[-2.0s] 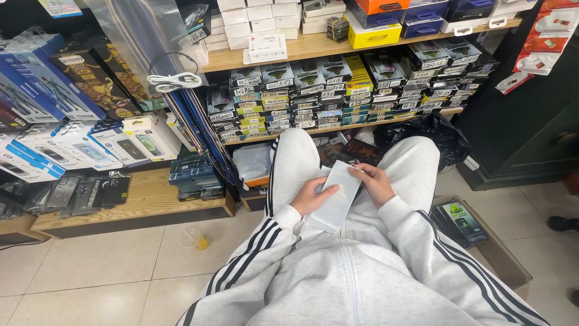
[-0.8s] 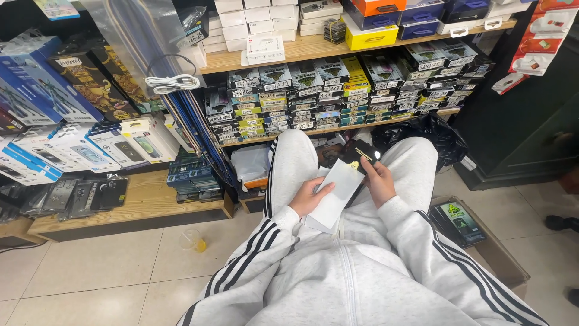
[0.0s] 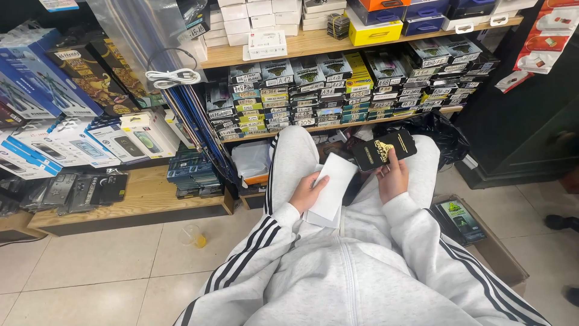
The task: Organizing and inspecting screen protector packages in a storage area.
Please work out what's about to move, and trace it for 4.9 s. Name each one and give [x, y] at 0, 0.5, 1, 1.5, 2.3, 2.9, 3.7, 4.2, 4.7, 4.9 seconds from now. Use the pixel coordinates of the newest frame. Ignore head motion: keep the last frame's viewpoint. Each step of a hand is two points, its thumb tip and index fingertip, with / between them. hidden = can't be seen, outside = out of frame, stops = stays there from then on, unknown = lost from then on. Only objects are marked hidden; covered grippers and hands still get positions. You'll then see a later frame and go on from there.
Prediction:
stack of white sleeves: [331, 189] [329, 199] [327, 200] [325, 198] [326, 197] [325, 199] stops
black and gold screen protector: [384, 149] [355, 160] [351, 161] [345, 157] [349, 158] [348, 159] [352, 165] stops
right hand: [391, 148]/[390, 158] [357, 156]/[358, 167] [356, 159]/[370, 146] [347, 166]/[341, 149] [360, 159]/[356, 144] [342, 171]/[334, 157] [365, 156]/[369, 137] [341, 176]/[336, 156] [344, 171]/[336, 161] [357, 160]/[355, 143]

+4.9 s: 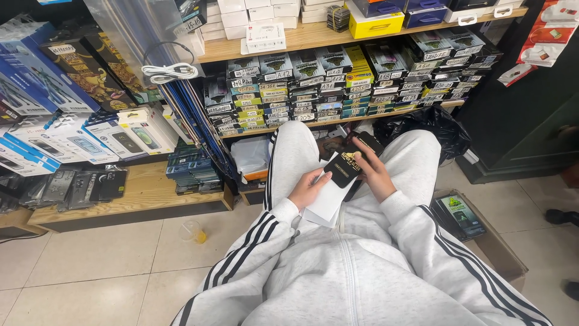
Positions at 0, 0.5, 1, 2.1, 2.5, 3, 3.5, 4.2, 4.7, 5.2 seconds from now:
black and gold screen protector: [352, 159] [350, 158] [349, 155] [342, 149] [340, 147] [344, 151] [349, 156] stops
left hand: [331, 175]/[336, 179] [330, 173]/[335, 179] [329, 171]/[336, 175] [327, 167]/[333, 168] [323, 166]/[328, 166] [327, 167]/[332, 169] [331, 171]/[335, 175] [331, 172]/[335, 179] [334, 174]/[336, 184] [331, 172]/[336, 178]
right hand: [356, 154]/[354, 137] [348, 163]/[348, 141] [341, 171]/[331, 162] [338, 172]/[330, 158] [337, 177]/[327, 173] [362, 151]/[351, 148] [355, 157]/[354, 138] [353, 157]/[346, 146] [363, 151]/[369, 132] [336, 179]/[326, 167]

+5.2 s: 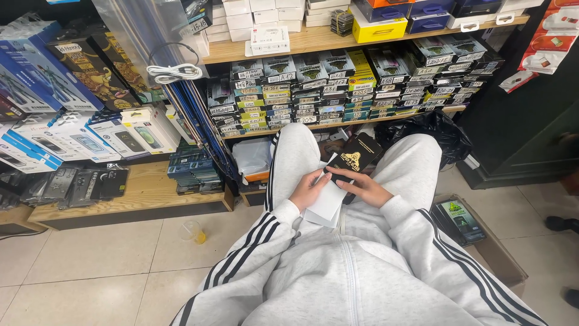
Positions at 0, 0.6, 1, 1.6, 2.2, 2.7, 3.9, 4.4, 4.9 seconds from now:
right hand: [336, 181]/[327, 169] [363, 155]/[364, 137] [354, 161]/[355, 141] [347, 169]/[339, 158] [358, 157]/[366, 135] [337, 183]/[329, 169] [343, 171]/[340, 154] [340, 180]/[330, 175] [362, 157]/[359, 145]

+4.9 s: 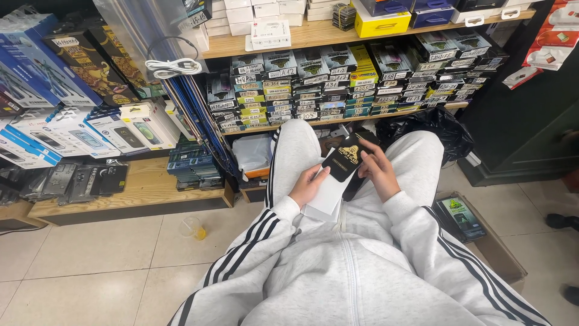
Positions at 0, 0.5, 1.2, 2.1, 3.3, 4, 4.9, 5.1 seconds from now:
black and gold screen protector: [348, 154] [352, 158] [353, 157] [353, 159] [355, 153] [371, 141] [353, 157] [349, 162]
right hand: [363, 153]/[361, 141] [366, 152]/[374, 134] [339, 180]/[329, 166] [359, 155]/[361, 135] [358, 156]/[354, 156] [365, 153]/[367, 148] [363, 156]/[372, 136] [359, 158]/[365, 139]

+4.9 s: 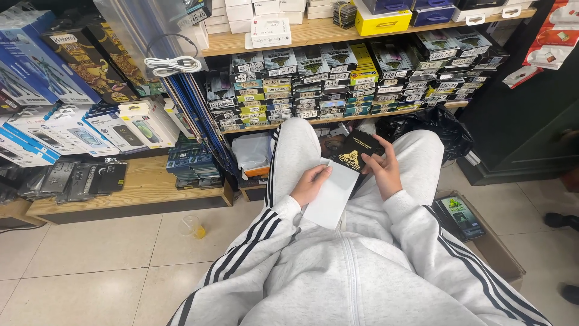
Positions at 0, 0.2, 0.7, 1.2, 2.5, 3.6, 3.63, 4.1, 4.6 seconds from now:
black and gold screen protector: [354, 157] [349, 161] [349, 161] [342, 162] [456, 273] hidden hidden hidden hidden
left hand: [332, 169]/[336, 175] [331, 169]/[335, 175] [339, 173]/[342, 177] [336, 170]/[339, 172] [324, 165]/[337, 172] [330, 173]/[336, 168] [331, 174]/[337, 168] [334, 172]/[334, 158] [342, 177]/[339, 171]
right hand: [363, 155]/[372, 136] [360, 157]/[366, 139] [360, 157]/[364, 141] [351, 165]/[351, 154] [482, 281]/[492, 280] [388, 154]/[382, 146] [376, 155]/[372, 149] [356, 155]/[355, 153] [356, 155]/[350, 158]

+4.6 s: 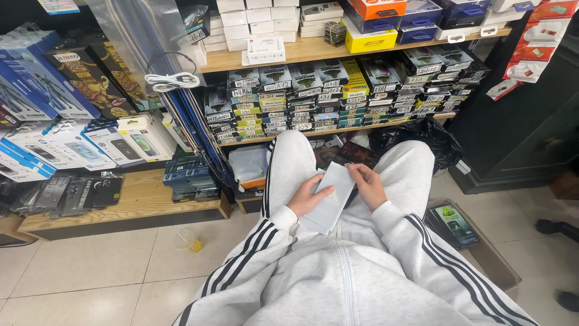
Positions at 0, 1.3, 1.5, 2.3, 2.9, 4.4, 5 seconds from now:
black and gold screen protector: hidden [350, 163] [358, 163] [349, 167] [339, 164] [345, 166] [345, 167]
left hand: [337, 187]/[334, 181] [336, 186]/[335, 189] [336, 187]/[335, 191] [332, 181]/[329, 194] [327, 176]/[326, 187] [330, 179]/[328, 190] [330, 181]/[328, 192]
right hand: [350, 166]/[345, 169] [350, 160]/[348, 167] [366, 159]/[363, 164] [360, 159]/[359, 170] [342, 172]/[335, 158] [343, 174]/[335, 165] [345, 170]/[343, 152]

